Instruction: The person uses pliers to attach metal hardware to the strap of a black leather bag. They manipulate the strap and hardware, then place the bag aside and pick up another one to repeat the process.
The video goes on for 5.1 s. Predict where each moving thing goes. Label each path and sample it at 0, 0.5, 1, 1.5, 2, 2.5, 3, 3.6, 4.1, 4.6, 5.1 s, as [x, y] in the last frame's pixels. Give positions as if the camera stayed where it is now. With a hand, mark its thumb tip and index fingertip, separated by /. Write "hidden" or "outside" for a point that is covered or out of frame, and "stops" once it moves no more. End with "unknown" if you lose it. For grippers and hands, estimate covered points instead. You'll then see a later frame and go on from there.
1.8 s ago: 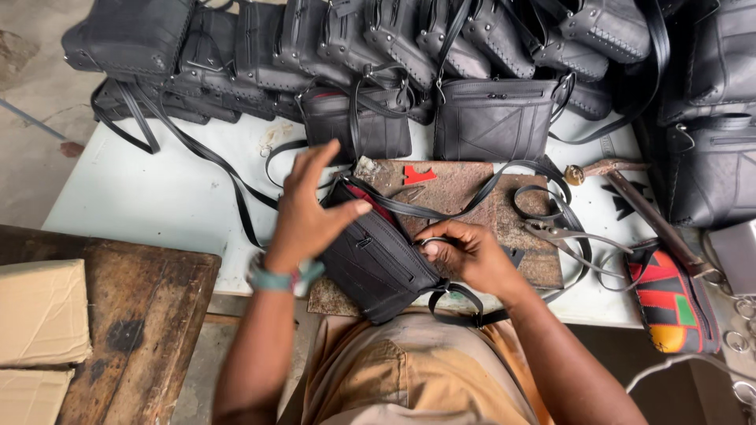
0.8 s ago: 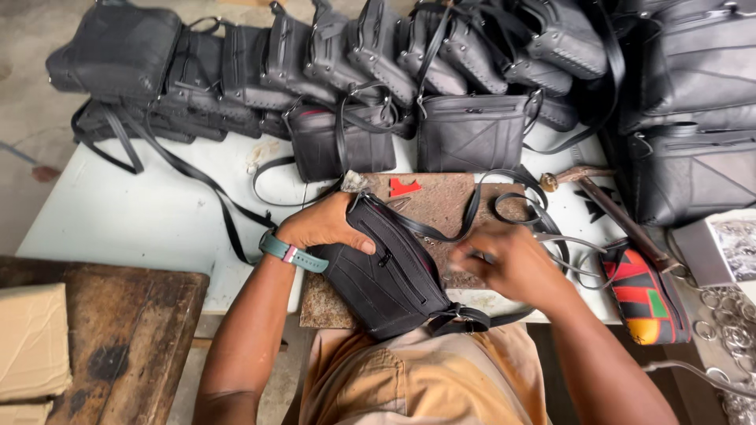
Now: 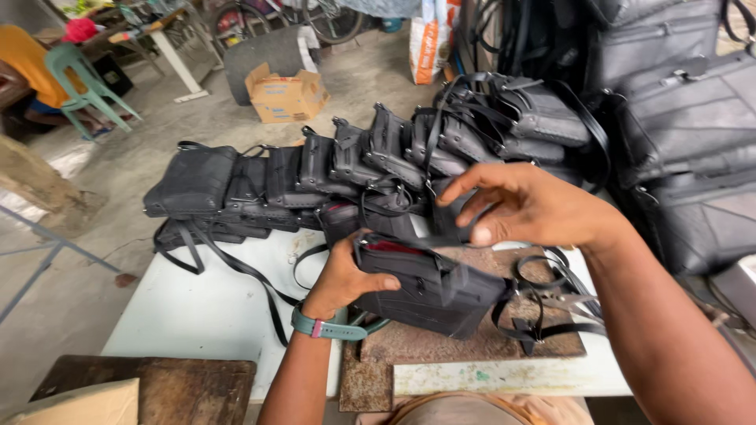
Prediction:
black leather shoulder bag: [419, 289] [393, 243] [289, 230] [255, 266] [258, 266] [343, 405] [231, 170] [200, 178] [224, 219] stops
left hand: [400, 282]/[391, 245] [375, 240]/[352, 191] [283, 214]/[269, 155] [240, 237]/[241, 188] [234, 238]/[230, 194] [336, 358]/[366, 308] [206, 159]/[187, 164] [206, 168]/[143, 180] [354, 331]/[352, 332] unknown
right hand: [464, 237]/[444, 199] [511, 185]/[505, 173] unknown

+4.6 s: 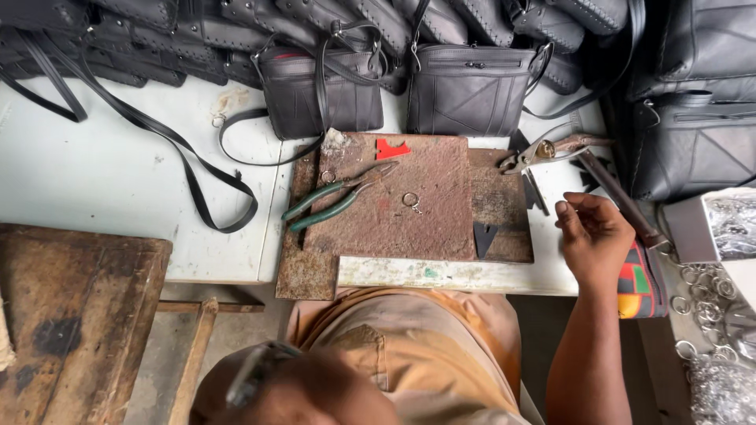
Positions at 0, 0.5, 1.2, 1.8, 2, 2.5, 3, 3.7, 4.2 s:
green-handled pliers: [337, 197] [344, 195] [364, 191] [379, 184] [379, 184] [376, 182] [387, 166] [395, 187] [395, 187]
bare steel slip-joint pliers: [528, 157] [528, 157] [525, 161] [562, 151] [565, 164] [561, 176] [548, 174] [541, 178] [503, 189]
key ring with short chain: [411, 201] [411, 201] [411, 201] [411, 201] [411, 201] [411, 201] [411, 201] [420, 188] [429, 175]
right hand: [562, 203]/[569, 200] [599, 194]/[606, 194] [554, 158]/[534, 115] [560, 161]/[569, 136] [548, 188]/[554, 175] [534, 197]/[533, 192] [527, 197]/[526, 193] [521, 201]/[521, 197] [493, 205]/[512, 188]

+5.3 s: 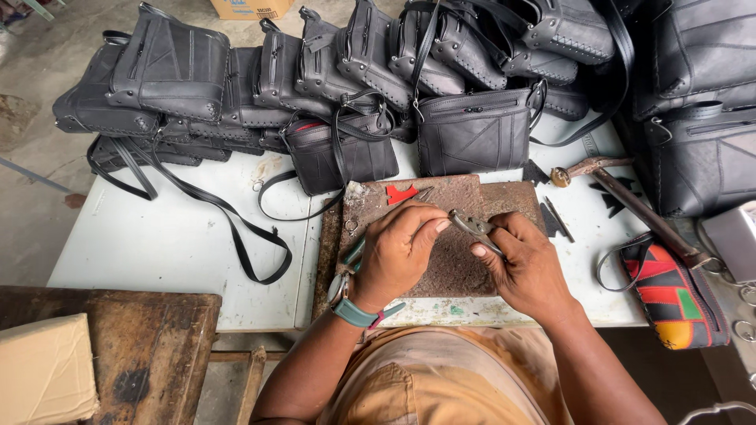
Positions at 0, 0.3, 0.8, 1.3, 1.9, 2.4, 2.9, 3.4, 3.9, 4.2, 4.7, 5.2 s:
green-handled pliers: [357, 249] [357, 249] [357, 249] [357, 249] [410, 214] [391, 214] [404, 212] [385, 229] [438, 240] [440, 241] [429, 238] [442, 226]
bare steel slip-joint pliers: [477, 231] [476, 233] [474, 233] [477, 237] [512, 234] [528, 221] [518, 218] [514, 215] [514, 212] [511, 213] [508, 216] [516, 196]
key ring with short chain: [450, 217] [449, 220] [448, 222] [448, 232] [479, 227] [502, 217] [495, 207] [487, 211] [471, 216] [471, 219] [471, 222] [489, 188]
left hand: [445, 221]/[442, 214] [445, 217]/[443, 213] [444, 220]/[442, 216] [446, 226]/[446, 219] [419, 232]/[409, 192] [380, 223]/[371, 207] [394, 244]/[381, 232] [377, 257]/[393, 239] [397, 268]/[421, 249] [398, 268]/[418, 253] [389, 256]/[395, 242] [410, 246]/[410, 239]
right hand: [470, 252]/[486, 244] [470, 253]/[481, 249] [469, 252]/[486, 249] [469, 252]/[499, 258] [504, 236]/[519, 240] [517, 224]/[533, 230] [507, 220]/[530, 235] [515, 219]/[529, 221] [524, 221]/[539, 212] [526, 220]/[534, 209] [525, 220]/[536, 209] [517, 201]/[529, 206]

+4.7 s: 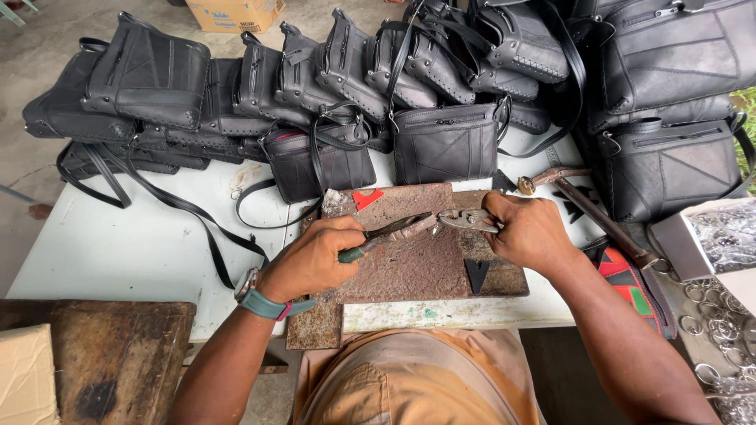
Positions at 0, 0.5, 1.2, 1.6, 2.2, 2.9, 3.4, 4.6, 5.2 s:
green-handled pliers: [384, 235] [394, 224] [391, 221] [386, 222] [421, 238] [417, 220] [362, 246] hidden [344, 252]
bare steel slip-joint pliers: [470, 221] [476, 202] [476, 209] [476, 212] [487, 203] [457, 195] [476, 193] [505, 235] [532, 234]
key ring with short chain: [435, 227] [452, 195] [440, 214] [440, 221] [455, 211] [441, 195] [449, 189] [395, 252] [391, 259]
left hand: [356, 260]/[363, 245] [377, 250]/[377, 243] [361, 250]/[367, 236] [352, 249]/[355, 231] [407, 264]/[408, 255] [416, 254]/[418, 246] [368, 268]/[353, 249] [399, 250]/[400, 245] [343, 274]/[336, 238]
right hand: [486, 225]/[494, 214] [478, 207]/[488, 212] [494, 217]/[502, 205] [500, 220]/[509, 206] [489, 192]/[506, 199] [451, 195]/[466, 206] [469, 200]/[491, 216] [507, 243]/[509, 241] [516, 237]/[526, 254]

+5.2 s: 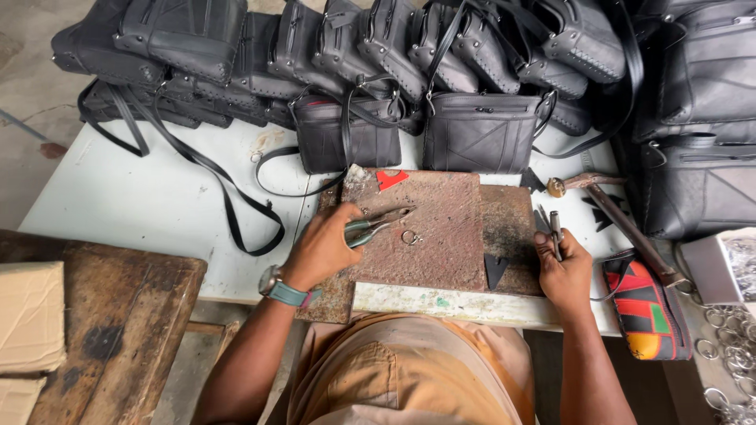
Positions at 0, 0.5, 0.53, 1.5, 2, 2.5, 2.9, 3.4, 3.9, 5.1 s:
green-handled pliers: [374, 224] [361, 202] stops
bare steel slip-joint pliers: [555, 234] [566, 230] [565, 230] [555, 233] [550, 234] [471, 198] [535, 232] [455, 201] [459, 215] [459, 215]
black triangular leather tag: [494, 270] [494, 270] [494, 270] [515, 247] [486, 247] [440, 255] stops
thin metal hole punch: [545, 218] [545, 218] [545, 218] [545, 218] [545, 218] [545, 218] [545, 218] [545, 218] hidden [491, 252]
left hand: [360, 248]/[357, 211] [398, 232]/[397, 206] [417, 245]/[418, 225] [505, 246]/[498, 239] [474, 242]/[481, 237] [414, 248]/[412, 238] [413, 245]/[411, 234] [397, 218]/[394, 208] [395, 226]/[392, 217] [465, 266]/[472, 252]
right hand: [539, 234]/[546, 253] [545, 230]/[552, 253] [544, 230]/[551, 253] [536, 235]/[546, 253] [530, 237]/[545, 255] [477, 211]/[499, 211] [520, 242]/[551, 244] [449, 213]/[479, 202] [495, 229]/[513, 211] [509, 265]/[496, 251]

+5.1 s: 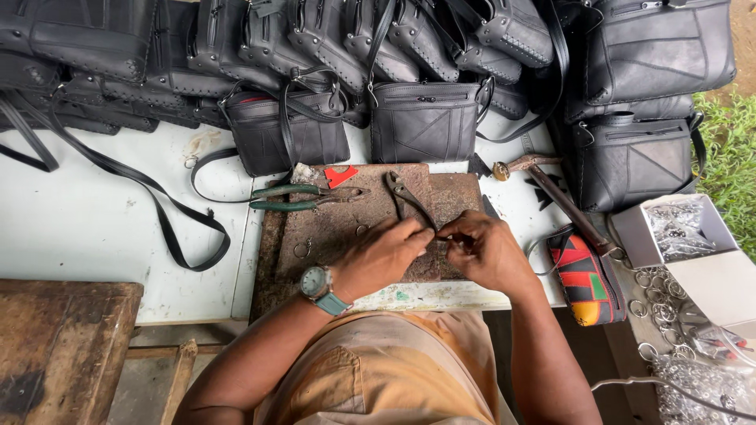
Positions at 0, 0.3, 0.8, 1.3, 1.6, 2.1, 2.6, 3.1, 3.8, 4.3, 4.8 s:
thin metal hole punch: [439, 238] [422, 252] [383, 242] [382, 242] [387, 243] [392, 245] [391, 240] [494, 212] [499, 220] [502, 226] [502, 226]
metal cobbler's hammer: [562, 201] [562, 201] [542, 183] [542, 179] [562, 147] [575, 129] [520, 170] [539, 177] [540, 205] stops
left hand: [417, 254]/[423, 239] [420, 260]/[412, 257] [391, 246]/[385, 243] [393, 252]/[384, 246] [395, 260]/[388, 250] [400, 260]/[395, 257] [399, 254]/[390, 250] [487, 222]/[487, 223] [394, 196]/[395, 183] [336, 233]/[332, 222] [378, 184]/[377, 179]
right hand: [458, 248]/[445, 236] [439, 258]/[430, 247] [538, 209]/[563, 191] [548, 204]/[569, 182] [560, 181]/[575, 164] [543, 139]/[556, 135] [514, 198]/[536, 188] [551, 201]/[548, 172] [458, 225]/[466, 208] [402, 228]/[422, 199] [435, 228]/[436, 201]

